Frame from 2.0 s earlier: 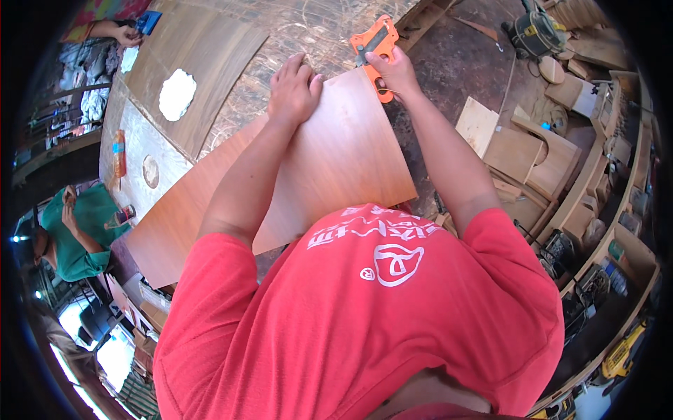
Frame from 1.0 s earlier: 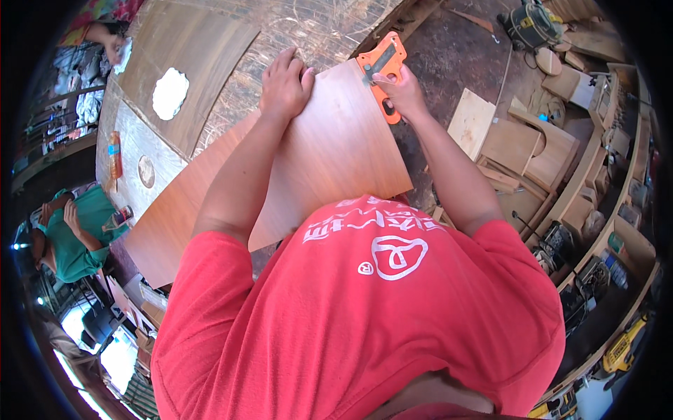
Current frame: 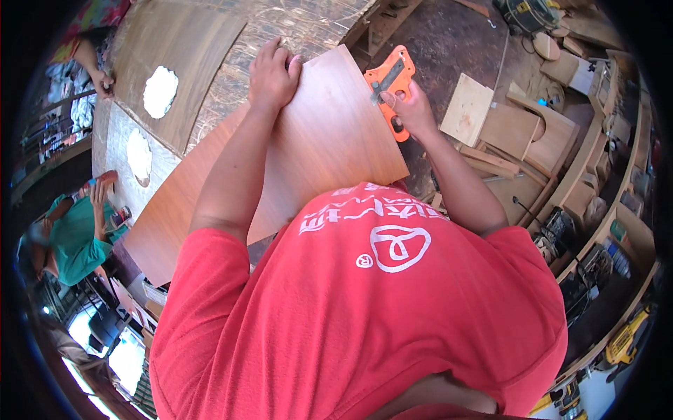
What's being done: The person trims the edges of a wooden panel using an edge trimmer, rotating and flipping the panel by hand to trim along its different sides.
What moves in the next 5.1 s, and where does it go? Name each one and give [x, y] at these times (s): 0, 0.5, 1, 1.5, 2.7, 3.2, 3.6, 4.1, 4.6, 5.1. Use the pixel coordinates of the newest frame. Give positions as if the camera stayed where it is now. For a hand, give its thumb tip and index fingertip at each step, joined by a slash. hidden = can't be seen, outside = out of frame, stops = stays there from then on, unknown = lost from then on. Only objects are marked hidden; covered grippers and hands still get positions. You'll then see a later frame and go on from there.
reddish-brown wooden panel: [270, 164] [271, 164] [273, 158] [273, 158] [271, 158] [270, 159] [270, 161] [258, 132] [277, 144] [274, 146]
orange edge trimmer: [392, 85] [405, 113] [375, 54] [403, 115] [415, 143] [418, 151] [444, 155] [439, 125] [403, 85] [415, 100]
left hand: [299, 55]/[289, 55] [296, 55]/[287, 53] [296, 55]/[287, 53] [293, 54]/[285, 54] [291, 52]/[282, 51] [292, 52]/[282, 52] [292, 55]/[285, 51] [373, 107]/[377, 84] [308, 52]/[279, 31] unknown
right hand: [381, 91]/[392, 88] [395, 120]/[404, 116] [364, 62]/[376, 60] [395, 123]/[405, 119] [406, 152]/[412, 139] [410, 162]/[417, 151] [436, 156]/[442, 150] [427, 135]/[430, 119] [397, 105]/[394, 89] [401, 115]/[397, 99]

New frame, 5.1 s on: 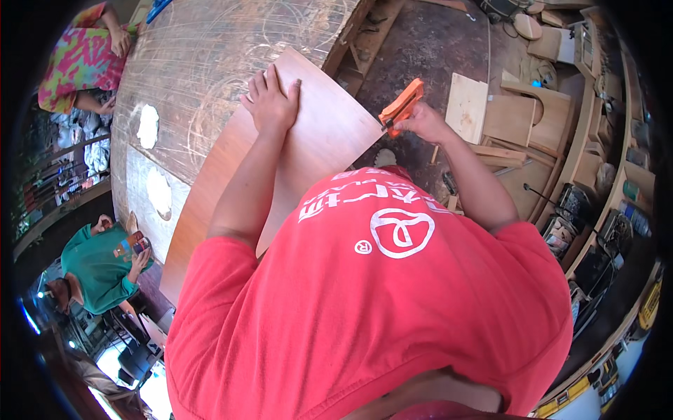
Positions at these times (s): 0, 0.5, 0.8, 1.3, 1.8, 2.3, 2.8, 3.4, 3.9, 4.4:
orange edge trimmer: [402, 106] [397, 105] [397, 103] [390, 98] [402, 102] [389, 112] [378, 109] stops
right hand: [391, 122]/[385, 108] [390, 121]/[387, 109] [389, 120]/[384, 107] [385, 117]/[381, 105] [397, 114]/[398, 104] [388, 137]/[388, 124] [388, 133]/[384, 125] stops

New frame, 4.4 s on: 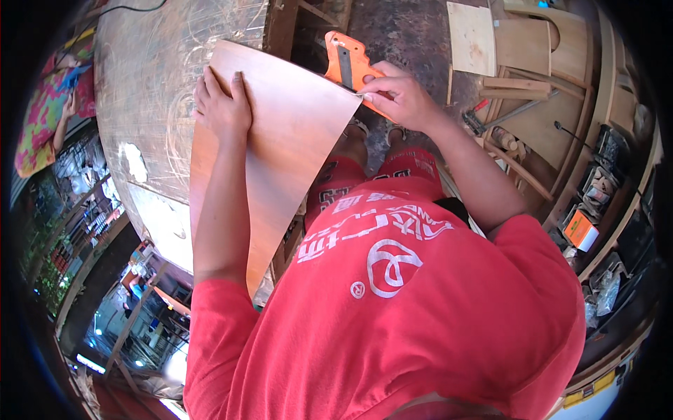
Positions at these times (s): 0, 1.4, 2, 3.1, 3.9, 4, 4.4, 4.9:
reddish-brown wooden panel: [258, 168] [267, 118] [256, 117] [238, 142] [230, 168] [229, 174] [240, 185] [241, 187]
orange edge trimmer: [353, 67] [353, 64] [363, 67] [377, 72] [400, 59] [397, 42] [359, 5] outside
left hand: [240, 71]/[206, 66] [349, 117]/[318, 77] [342, 108]/[324, 77] [358, 104]/[344, 72] [356, 112]/[344, 84] [363, 112]/[353, 89] [372, 106]/[357, 92] [362, 105]/[301, 97]
right hand: [372, 95]/[364, 87] [359, 94]/[361, 87] [361, 95]/[367, 91] [376, 91]/[379, 93] [405, 64]/[408, 67] [404, 50]/[401, 51] [373, 12]/[379, 10] outside

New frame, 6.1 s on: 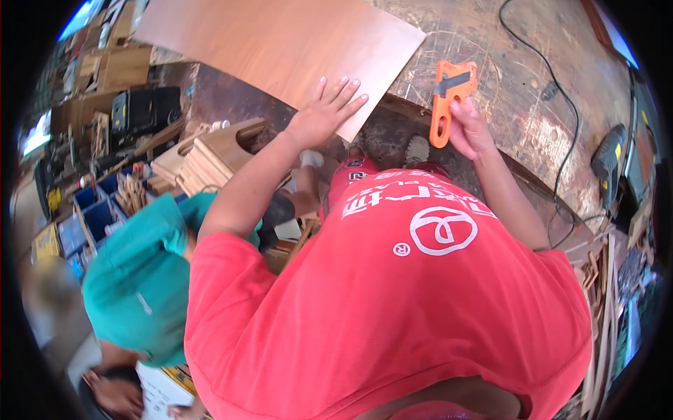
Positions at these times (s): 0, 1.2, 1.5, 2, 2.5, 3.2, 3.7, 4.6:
reddish-brown wooden panel: [279, 44] [308, 4] [310, 16] [313, 35] hidden hidden [312, 38] [286, 33]
orange edge trimmer: [449, 97] [420, 133] [420, 130] [417, 124] [414, 123] [407, 119] [408, 116] [394, 125]
left hand: [335, 120]/[367, 94] [404, 64]/[435, 39] unknown
right hand: [451, 103]/[447, 83] [399, 123]/[408, 116] [398, 123]/[406, 117] [396, 124]/[403, 115] [394, 121]/[401, 113] [391, 119]/[397, 111] [391, 117]/[397, 112] [379, 121]/[387, 116]

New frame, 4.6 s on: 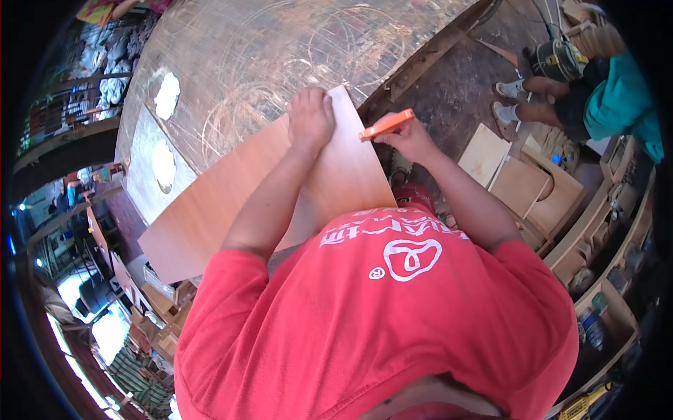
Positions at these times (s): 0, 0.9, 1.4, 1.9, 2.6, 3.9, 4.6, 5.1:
orange edge trimmer: [386, 125] [394, 98] [396, 104] [383, 83] [403, 113] [424, 167] [382, 95] [383, 94]
left hand: [326, 95]/[322, 90] [344, 111]/[341, 106] [343, 110]/[340, 105] [344, 110]/[341, 106] [350, 118]/[346, 113] [370, 120]/[346, 97] [346, 109]/[344, 107] [347, 107]/[345, 106]
right hand: [377, 137]/[375, 128] [377, 115]/[380, 101] [378, 118]/[381, 106] [371, 101]/[376, 92] [384, 126]/[388, 115] [418, 170]/[421, 164] [376, 100]/[381, 95] [376, 99]/[382, 96]

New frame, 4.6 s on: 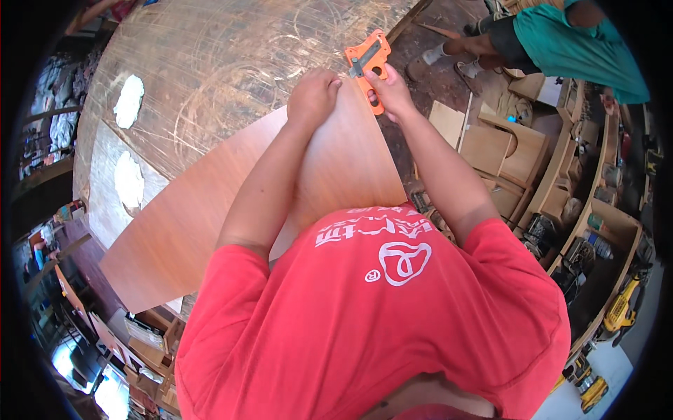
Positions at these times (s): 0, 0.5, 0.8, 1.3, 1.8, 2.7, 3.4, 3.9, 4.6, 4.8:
reddish-brown wooden panel: [237, 184] [237, 184] [238, 186] [237, 185] [234, 184] [235, 177] [284, 184] stops
orange edge trimmer: [369, 65] [369, 65] [373, 66] [375, 67] [377, 70] [384, 89] [408, 156] [412, 170] [416, 187] [422, 182]
right hand: [365, 69]/[367, 66] [364, 69]/[367, 67] [367, 70]/[368, 68] [370, 72]/[371, 70] [372, 77]/[373, 74] [380, 98]/[383, 91] [406, 166]/[411, 152] [410, 181]/[413, 166] [415, 197]/[417, 183] [421, 190]/[421, 176]

